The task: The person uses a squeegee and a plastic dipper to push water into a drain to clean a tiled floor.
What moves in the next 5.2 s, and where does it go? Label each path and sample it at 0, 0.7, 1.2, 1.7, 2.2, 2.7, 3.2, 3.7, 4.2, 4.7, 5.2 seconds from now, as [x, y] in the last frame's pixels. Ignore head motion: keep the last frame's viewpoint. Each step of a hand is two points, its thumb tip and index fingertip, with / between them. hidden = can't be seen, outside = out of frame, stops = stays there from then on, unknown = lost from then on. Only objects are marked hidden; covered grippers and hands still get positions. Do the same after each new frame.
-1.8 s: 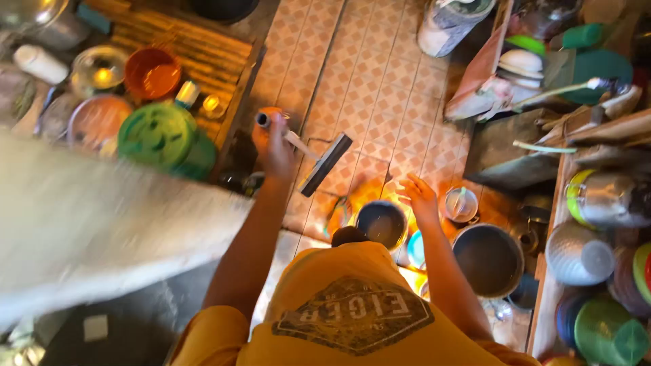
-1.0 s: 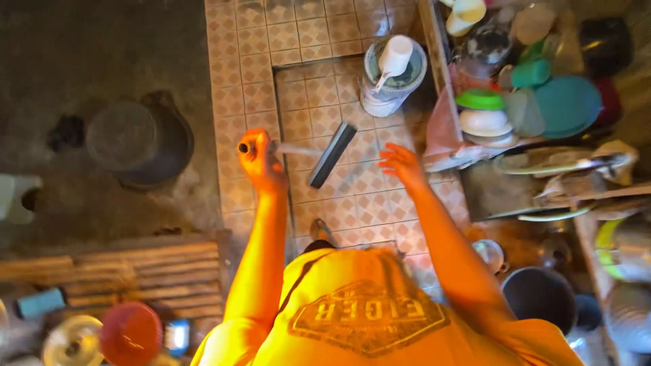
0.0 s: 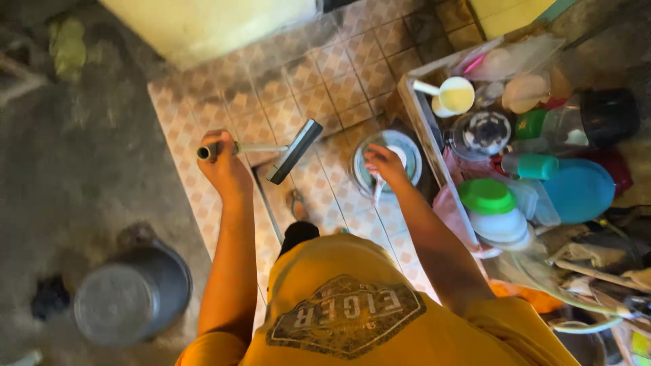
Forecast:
long-handled floor squeegee: [290, 149] outside outside outside outside outside outside outside outside outside outside
pale yellow plastic dipper: [454, 98] [454, 98] [454, 98] [450, 92] outside outside outside outside outside outside outside
left hand: [228, 136]/[225, 144] outside outside outside outside outside outside outside outside outside outside
right hand: [373, 157]/[371, 146] [391, 99]/[393, 99] [417, 105]/[408, 107] [413, 104]/[411, 105] [431, 25]/[432, 27] outside outside outside outside outside outside

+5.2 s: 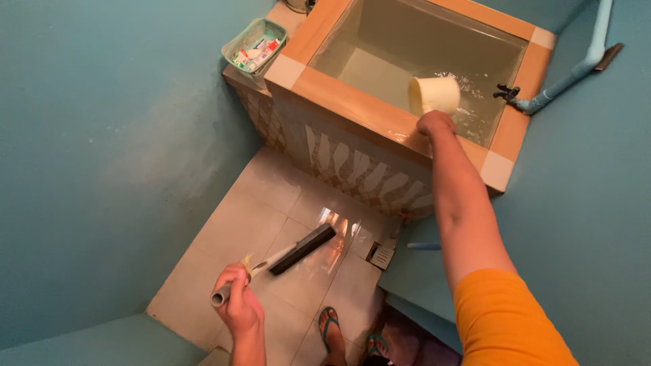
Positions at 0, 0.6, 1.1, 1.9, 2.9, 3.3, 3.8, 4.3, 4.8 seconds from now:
long-handled floor squeegee: [298, 247] [283, 282] [303, 347] outside outside outside outside outside outside
pale yellow plastic dipper: [434, 97] [415, 60] [341, 98] [348, 365] outside outside outside outside outside
left hand: [242, 274]/[241, 283] [212, 316]/[212, 327] outside outside outside outside outside outside outside
right hand: [428, 125]/[432, 122] [417, 83]/[416, 95] [357, 136]/[364, 141] outside outside outside outside outside outside

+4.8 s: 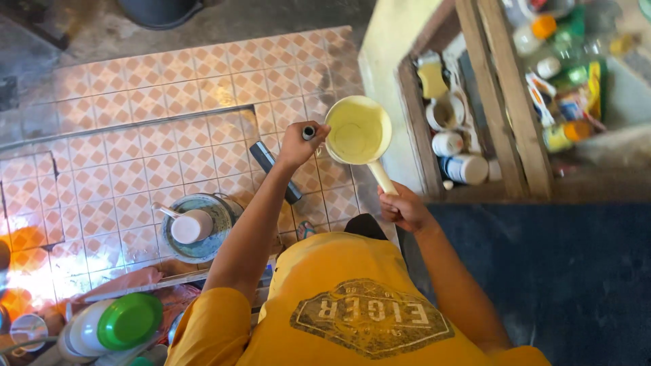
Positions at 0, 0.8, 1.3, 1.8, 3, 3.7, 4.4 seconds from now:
long-handled floor squeegee: [267, 163] [294, 167] [310, 111] [310, 109] [286, 111] [276, 130] [284, 140]
pale yellow plastic dipper: [357, 132] [315, 87] [338, 60] [359, 37] [327, 2] [313, 22] [312, 29]
left hand: [327, 130]/[322, 137] [292, 100]/[286, 109] [287, 100]/[289, 105] [301, 141]/[304, 132] [301, 150]/[302, 143] [281, 192]/[278, 181] [285, 199]/[282, 186]
right hand: [383, 196]/[382, 194] [348, 113]/[352, 115] [364, 85]/[369, 88] [369, 59]/[375, 64] [336, 24]/[343, 31] [324, 42]/[329, 49] [324, 52]/[331, 60]

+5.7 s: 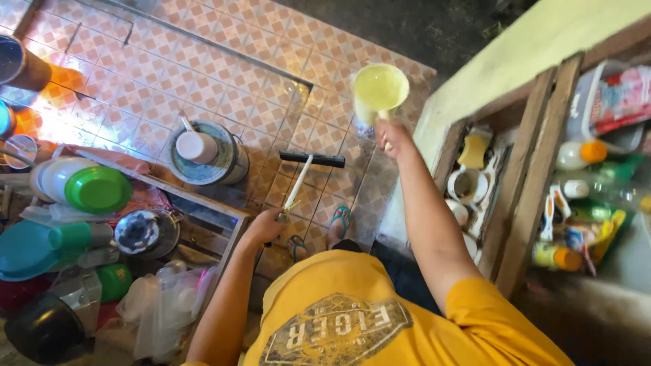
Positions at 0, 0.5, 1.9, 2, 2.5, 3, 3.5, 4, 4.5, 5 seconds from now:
long-handled floor squeegee: [309, 163] [309, 188] [316, 191] [315, 187] [311, 161] [330, 116] [334, 63] [307, 17] outside outside
pale yellow plastic dipper: [379, 94] [376, 128] [373, 155] [375, 158] [394, 156] [411, 96] [399, 20] outside outside outside
left hand: [282, 226]/[286, 212] [281, 254]/[283, 235] [293, 265]/[292, 245] [291, 261]/[287, 240] [276, 231]/[277, 210] [288, 184]/[291, 167] [293, 137]/[297, 122] [265, 90]/[269, 76] [247, 53]/[250, 41] [245, 27]/[245, 18]
right hand: [375, 119]/[378, 124] [370, 157]/[373, 163] [370, 183]/[373, 189] [371, 183]/[375, 189] [389, 176]/[390, 182] [401, 119]/[401, 124] [397, 37]/[396, 45] outside outside outside

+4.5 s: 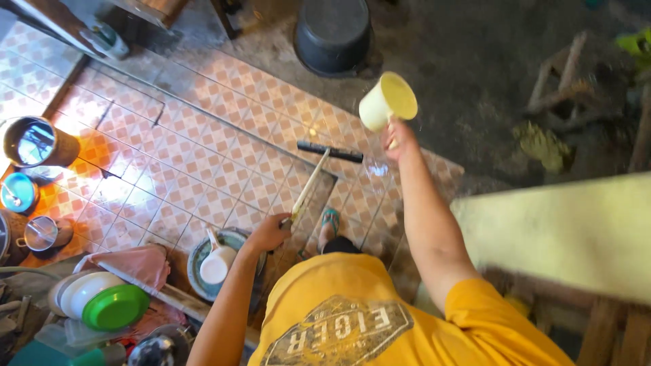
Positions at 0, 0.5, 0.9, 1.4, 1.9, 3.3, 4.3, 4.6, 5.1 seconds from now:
long-handled floor squeegee: [328, 154] [314, 124] [292, 111] [258, 92] [218, 67] [164, 26] [285, 86] [335, 92] [405, 116]
pale yellow plastic dipper: [389, 102] [348, 70] [318, 39] [273, 17] outside [223, 14] [314, 148] [307, 193] [297, 187]
left hand: [289, 233]/[291, 214] [289, 207]/[288, 189] [273, 193]/[272, 177] [225, 164]/[230, 151] [185, 132]/[192, 123] [87, 63]/[109, 59] [193, 101]/[214, 94] [246, 107]/[268, 98] [335, 120]/[353, 114]
right hand: [388, 113]/[387, 123] [351, 86]/[352, 94] [319, 54]/[322, 62] [273, 34]/[278, 43] [237, 17]/[239, 24] [219, 30]/[218, 39] [285, 163]/[279, 166] [275, 198]/[270, 199] [264, 182]/[259, 181]

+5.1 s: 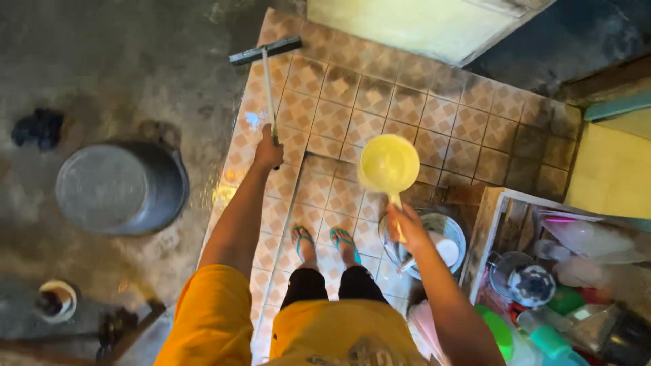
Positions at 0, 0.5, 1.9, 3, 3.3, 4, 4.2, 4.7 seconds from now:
long-handled floor squeegee: [264, 55] [273, 82] [300, 68] [343, 44] [340, 65] [333, 131] [378, 91] [422, 72]
pale yellow plastic dipper: [389, 166] [377, 175] [376, 178] [394, 184] [403, 194] [446, 181] [468, 183] [496, 195]
left hand: [282, 145]/[269, 124] [267, 212]/[263, 226] [279, 202]/[276, 204] [316, 137]/[311, 155] [306, 177]/[298, 194] [273, 267]/[261, 282] [322, 219]/[311, 227] [372, 166]/[365, 189]
right hand: [393, 203]/[390, 210] [377, 215]/[374, 220] [373, 217]/[371, 223] [387, 223]/[384, 230] [395, 232]/[391, 239] [442, 222]/[440, 230] [462, 223]/[459, 229] [488, 234]/[486, 242]

